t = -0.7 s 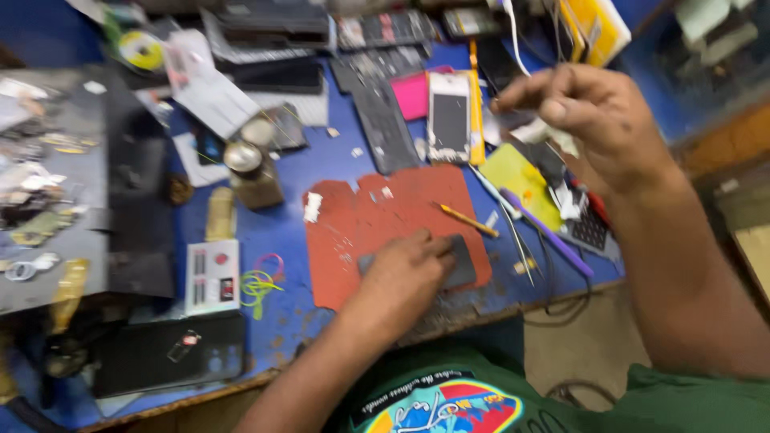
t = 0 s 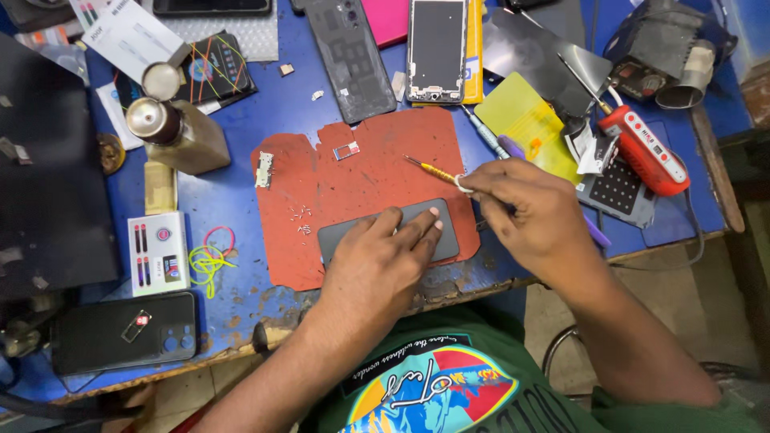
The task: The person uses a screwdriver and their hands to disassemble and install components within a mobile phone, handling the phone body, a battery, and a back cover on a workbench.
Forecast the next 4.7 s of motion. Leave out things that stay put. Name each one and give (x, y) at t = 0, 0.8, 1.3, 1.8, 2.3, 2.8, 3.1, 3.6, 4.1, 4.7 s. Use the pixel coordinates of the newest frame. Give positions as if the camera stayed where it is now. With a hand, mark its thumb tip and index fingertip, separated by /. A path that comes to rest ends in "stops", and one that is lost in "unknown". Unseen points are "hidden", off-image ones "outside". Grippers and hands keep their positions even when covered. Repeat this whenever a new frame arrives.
small white cloth wad: (463, 184) (464, 197) (410, 201) (437, 203) (454, 249) (448, 264) (408, 277) (434, 266) (461, 254) (484, 220)
left hand: (411, 265)/(433, 223) (419, 271)/(428, 243) (412, 271)/(432, 234) (413, 275)/(433, 233) (409, 276)/(429, 233) (402, 268)/(420, 243) (402, 261)/(407, 249) (413, 246)/(422, 239) (263, 232)/(283, 214) (365, 308)/(383, 268)
right hand: (481, 197)/(465, 178) (489, 213)/(465, 191) (435, 225)/(411, 207) (449, 221)/(436, 205) (470, 267)/(454, 250) (450, 286)/(438, 264) (413, 301)/(395, 281) (354, 331)/(326, 303) (472, 260)/(455, 235) (493, 231)/(484, 228)

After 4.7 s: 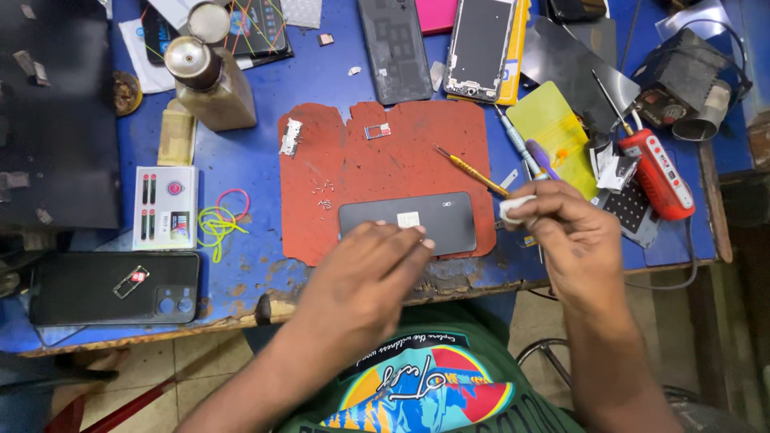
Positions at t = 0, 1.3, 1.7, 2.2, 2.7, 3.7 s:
small white cloth wad: (515, 210) (458, 203) (466, 228) (515, 241) (512, 193) hidden
left hand: (397, 282)/(424, 242) (441, 267)/(439, 228) (439, 268)/(438, 226) (432, 282)/(446, 234) (348, 331)/(349, 305) (115, 290)/(107, 290)
right hand: (523, 222)/(516, 217) (466, 206)/(464, 196) (473, 242)/(467, 230) (534, 241)/(534, 231) (548, 205)/(537, 196) (392, 274)/(378, 234)

